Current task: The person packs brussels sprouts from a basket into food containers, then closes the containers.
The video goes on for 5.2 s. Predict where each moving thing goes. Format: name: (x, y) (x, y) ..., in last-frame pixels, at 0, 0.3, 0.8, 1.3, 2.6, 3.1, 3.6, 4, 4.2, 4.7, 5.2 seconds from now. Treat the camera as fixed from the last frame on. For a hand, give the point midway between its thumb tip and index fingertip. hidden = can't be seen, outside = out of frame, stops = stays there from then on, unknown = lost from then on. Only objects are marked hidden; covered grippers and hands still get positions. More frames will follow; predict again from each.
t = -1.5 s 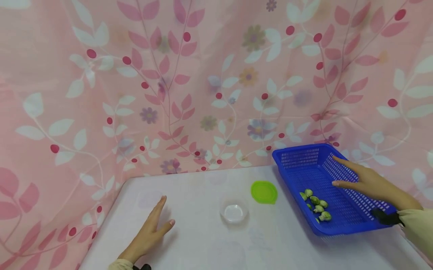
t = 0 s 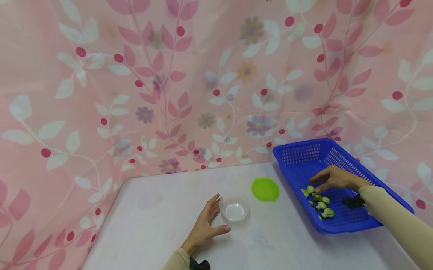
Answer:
small green brussels sprout: (311, 189) (311, 189) (310, 189) (311, 189) (308, 165) (292, 167) (269, 179) (256, 186) (253, 189) (245, 193) (234, 201)
right hand: (312, 189) (313, 189) (311, 190) (311, 190) (309, 165) (292, 168) (269, 179) (257, 186) (252, 190) (244, 194) (234, 202)

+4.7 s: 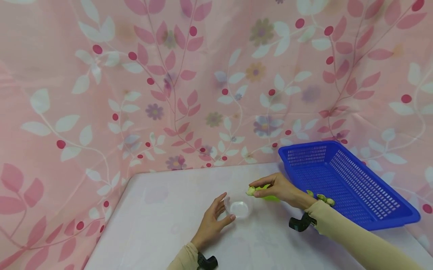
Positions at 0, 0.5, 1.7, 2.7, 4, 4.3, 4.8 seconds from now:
small green brussels sprout: (251, 191) (240, 198) (234, 200) (233, 203) stops
right hand: (250, 192) (240, 199) (233, 201) (232, 204) (234, 201) (238, 194) (260, 176)

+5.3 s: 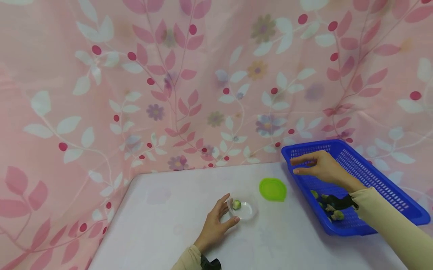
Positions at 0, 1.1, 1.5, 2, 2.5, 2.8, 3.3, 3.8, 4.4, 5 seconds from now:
small green brussels sprout: (325, 198) (325, 198) (326, 197) (326, 198) (326, 197) (323, 191) (319, 177) (306, 174) (284, 179) (262, 186)
right hand: (291, 169) (322, 194) (326, 198) (325, 199) (325, 198) (321, 192) (317, 178) (304, 174) (282, 179) (262, 186)

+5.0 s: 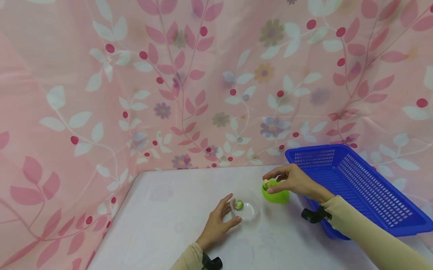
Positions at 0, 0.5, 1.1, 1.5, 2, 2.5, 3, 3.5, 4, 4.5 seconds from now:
small green brussels sprout: (267, 186) (256, 190) (249, 195) (248, 201) (246, 204) stops
right hand: (265, 186) (255, 190) (246, 196) (246, 201) (243, 206) (243, 207) (242, 208) (242, 207) (249, 200) (277, 181)

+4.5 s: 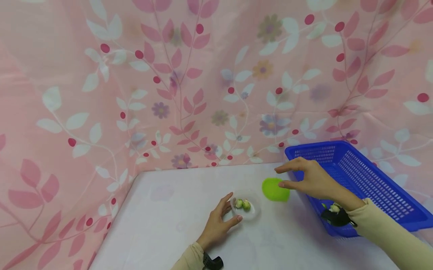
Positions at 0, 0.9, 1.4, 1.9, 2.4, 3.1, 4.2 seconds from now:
small green brussels sprout: (338, 204) (338, 204) (338, 204) (336, 202) (337, 203) (338, 203) (330, 185)
right hand: (276, 180) (325, 189) (338, 202) (339, 204) (339, 204) (338, 205) (327, 187)

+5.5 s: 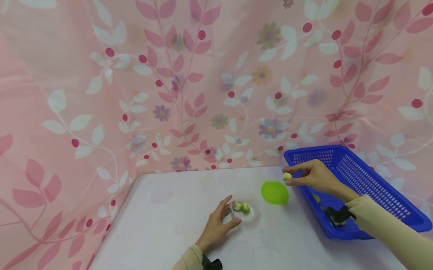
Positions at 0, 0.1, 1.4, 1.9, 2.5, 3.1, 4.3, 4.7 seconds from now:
small green brussels sprout: (288, 176) (283, 177) (252, 193) (247, 198) (241, 206) (239, 211) stops
right hand: (284, 179) (280, 180) (249, 195) (243, 200) (238, 209) (236, 213) (235, 215) (235, 216)

